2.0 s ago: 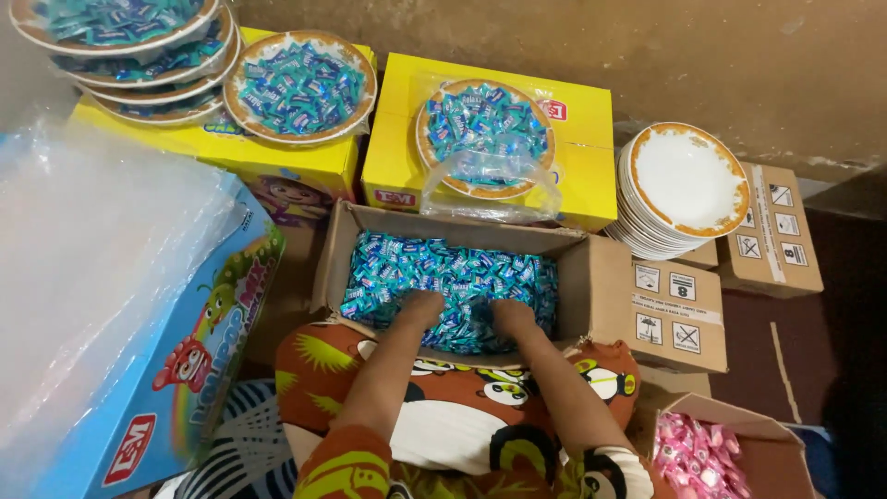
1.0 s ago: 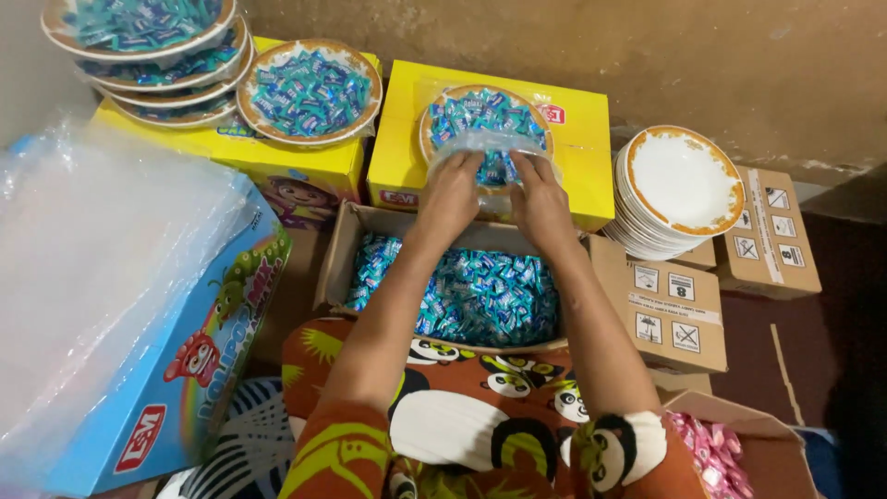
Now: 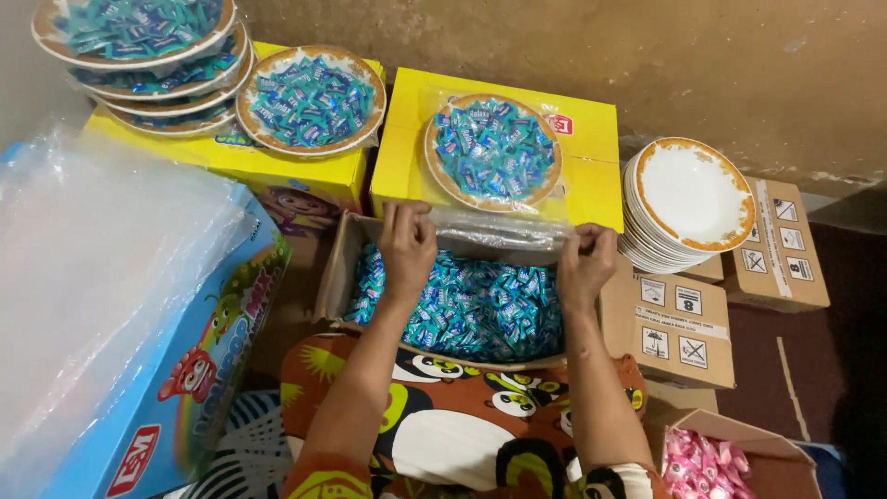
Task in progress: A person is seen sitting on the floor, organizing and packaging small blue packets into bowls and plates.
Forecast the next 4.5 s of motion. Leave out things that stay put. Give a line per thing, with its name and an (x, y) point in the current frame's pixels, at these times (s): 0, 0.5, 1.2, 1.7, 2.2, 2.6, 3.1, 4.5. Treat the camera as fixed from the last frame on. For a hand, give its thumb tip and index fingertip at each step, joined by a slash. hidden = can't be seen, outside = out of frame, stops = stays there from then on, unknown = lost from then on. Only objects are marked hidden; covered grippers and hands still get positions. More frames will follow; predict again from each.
clear plastic bag: (493, 175) (496, 183) (498, 187) (500, 193) (500, 195) (498, 206) (495, 219) (491, 227)
left hand: (420, 219)/(431, 209) (417, 229)/(421, 202) (434, 216)/(436, 201) (432, 254)/(440, 232) (428, 256)/(437, 242) (413, 274)/(428, 271) (405, 308)/(413, 300) (433, 306)/(430, 281)
right hand: (577, 236)/(579, 231) (585, 252)/(581, 225) (588, 237)/(581, 223) (579, 253)/(584, 245) (584, 258)/(581, 250) (581, 290)/(579, 282) (570, 323)/(565, 319) (560, 318)/(566, 301)

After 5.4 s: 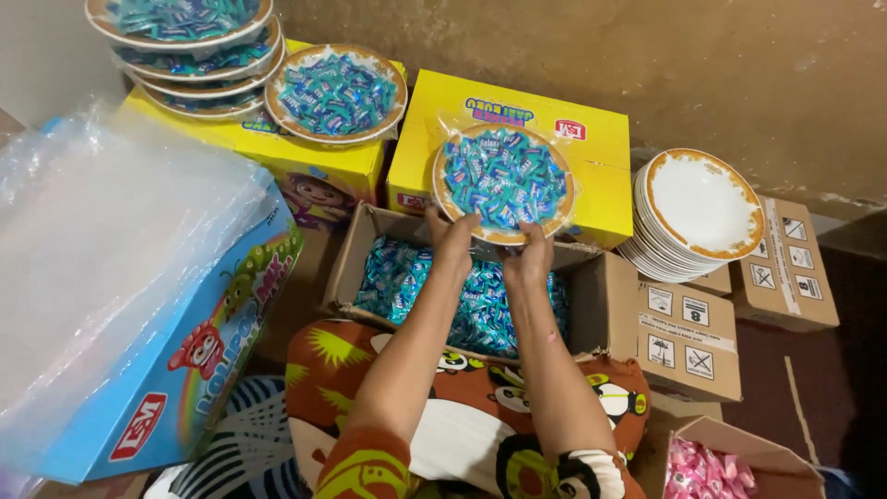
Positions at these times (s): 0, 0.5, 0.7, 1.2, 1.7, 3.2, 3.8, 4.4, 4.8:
orange-rimmed plate filled with blue candies: (503, 182) (503, 225) (500, 223) (472, 247) (453, 264) (416, 281) (368, 103) (357, 105) (342, 98)
clear plastic bag: (503, 182) (503, 217) (502, 215) (476, 237) (458, 255) (420, 280) (371, 105) (359, 106) (343, 99)
left hand: (481, 208)/(440, 197) (454, 243)/(455, 222) (436, 234)/(445, 204) (395, 253)/(414, 231) (361, 272)/(387, 244) (336, 257)/(350, 256) (279, 75)/(298, 78) (268, 99)/(273, 96) (291, 116)/(249, 100)
right hand: (525, 216)/(548, 215) (565, 270)/(561, 233) (577, 263)/(560, 227) (558, 272)/(530, 236) (548, 272)/(511, 243) (482, 250)/(471, 249) (423, 63)/(409, 77) (416, 71)/(420, 80) (414, 69)/(414, 77)

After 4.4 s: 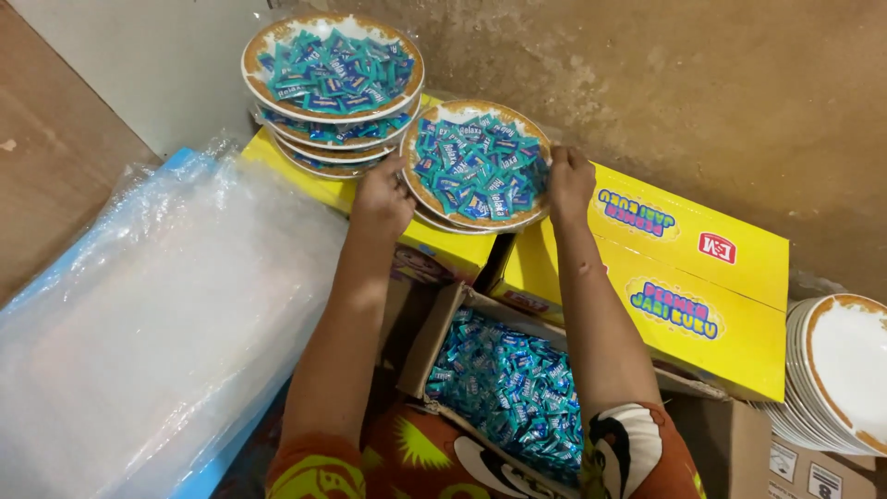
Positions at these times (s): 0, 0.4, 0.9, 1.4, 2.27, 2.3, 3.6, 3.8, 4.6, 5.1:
empty white plate with orange rim: (862, 370) (862, 370) (862, 370) (862, 370) (855, 362) (863, 366) (646, 272) (649, 284) (650, 277) (650, 277)
clear plastic bag: hidden hidden hidden hidden hidden hidden hidden hidden (144, 340) (199, 364)
left hand: (402, 154)/(403, 147) (430, 185)/(390, 159) (424, 215)/(403, 195) (810, 332)/(811, 303) (799, 344)/(827, 316) (805, 345)/(832, 317) (490, 277)/(482, 254) (343, 252)/(320, 228) (267, 349)/(289, 326) (352, 418)/(386, 417)
right hand: (555, 147)/(552, 152) (569, 158)/(554, 155) (631, 219)/(626, 204) outside (885, 418)/outside outside (710, 322)/(744, 310) (692, 328)/(712, 316) (336, 257)/(345, 237) (375, 239)/(399, 173)

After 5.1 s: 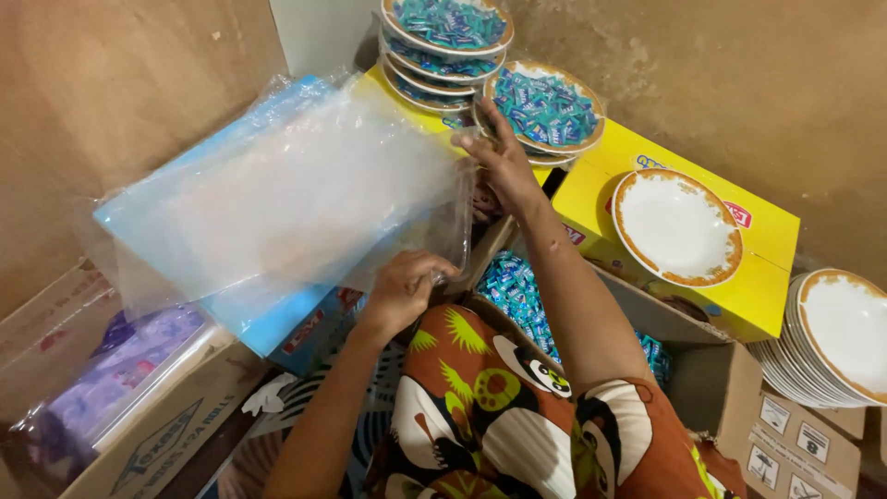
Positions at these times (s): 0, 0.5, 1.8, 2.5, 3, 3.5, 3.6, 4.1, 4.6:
clear plastic bag: (326, 208) (597, 143) (683, 245) (680, 243) (672, 259) (670, 262) (675, 265) (678, 260) (675, 256)
left hand: (428, 271)/(456, 270) (536, 227)/(561, 236) (592, 252)/(611, 249) (585, 252)/(608, 239) (591, 270)/(596, 240) (590, 240)/(593, 226) (599, 241)/(609, 220) (598, 265)/(630, 240) (569, 247)/(588, 233)
right hand: (465, 141)/(487, 101) (723, 183)/(734, 179) (721, 309)/(732, 307) (734, 310)/(731, 300) (709, 339)/(721, 315) (741, 318)/(740, 305) (767, 324)/(748, 308) (697, 314)/(751, 295) (690, 331)/(690, 329)

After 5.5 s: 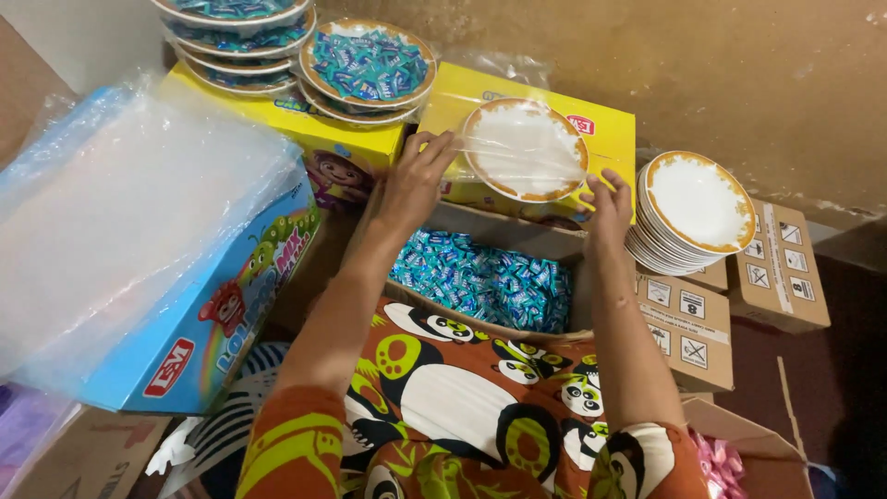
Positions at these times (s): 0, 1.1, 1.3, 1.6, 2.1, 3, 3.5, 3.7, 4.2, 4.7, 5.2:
empty white plate with orange rim: (525, 150) (530, 275) (521, 261) (527, 222) (527, 169) (524, 164) (524, 145) stops
clear plastic bag: (516, 125) (523, 145) (520, 143) (521, 149) (524, 144) (521, 171) (522, 170) (520, 169) (523, 170) (526, 156) (520, 160)
left hand: (436, 168)/(460, 150) (467, 186)/(483, 172) (465, 195)/(484, 181) (473, 205)/(486, 202) (476, 201)/(491, 190) (459, 212)/(483, 198) (457, 217)/(482, 200) (451, 222)/(468, 209) (459, 211)/(469, 203) (473, 168)/(479, 151) (483, 171)/(482, 151)
right hand: (591, 176)/(605, 173) (589, 246)/(613, 205) (577, 237)/(577, 209) (582, 237)/(604, 228) (554, 211)/(578, 208) (507, 225)/(510, 217) (485, 188)/(496, 169) (504, 242)/(506, 237) (569, 239)/(575, 230) (594, 189)/(600, 171) (602, 180)/(583, 171)

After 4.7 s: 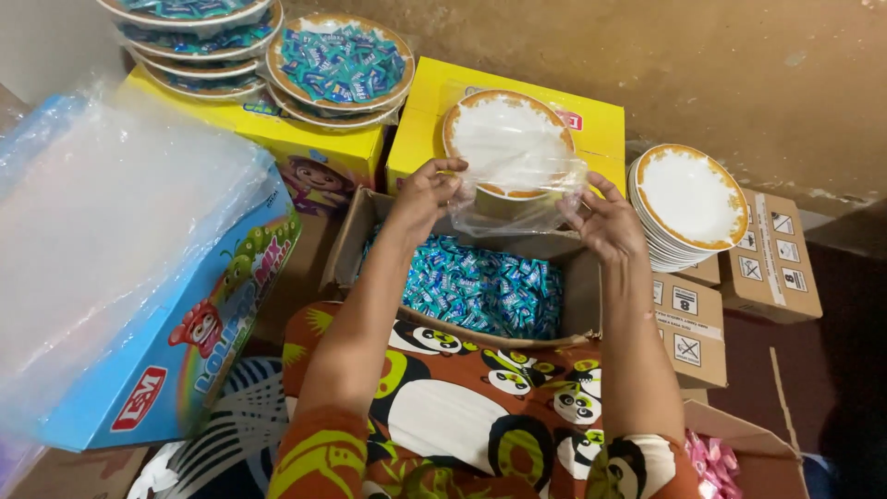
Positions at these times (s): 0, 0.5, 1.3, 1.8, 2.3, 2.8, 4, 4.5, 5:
empty white plate with orange rim: (509, 144) (503, 152) (506, 162) (508, 154) (507, 144) (507, 152) stops
small blue candy packet: hidden hidden hidden hidden hidden hidden (503, 301) (540, 197) (509, 304)
left hand: (458, 181)/(463, 162) (468, 183)/(466, 161) (460, 147)/(464, 141) (472, 139)/(482, 111) (476, 177)/(474, 125) (429, 196)/(425, 186) (445, 311)/(451, 293) (478, 192)/(503, 166) (447, 297)/(457, 288)
right hand: (586, 193)/(591, 174) (594, 183)/(574, 174) (591, 154)/(573, 163) (538, 167)/(521, 147) (514, 185)/(534, 126) (560, 250)/(550, 248) (495, 302)/(498, 293) (543, 211)/(546, 174) (510, 310)/(502, 302)

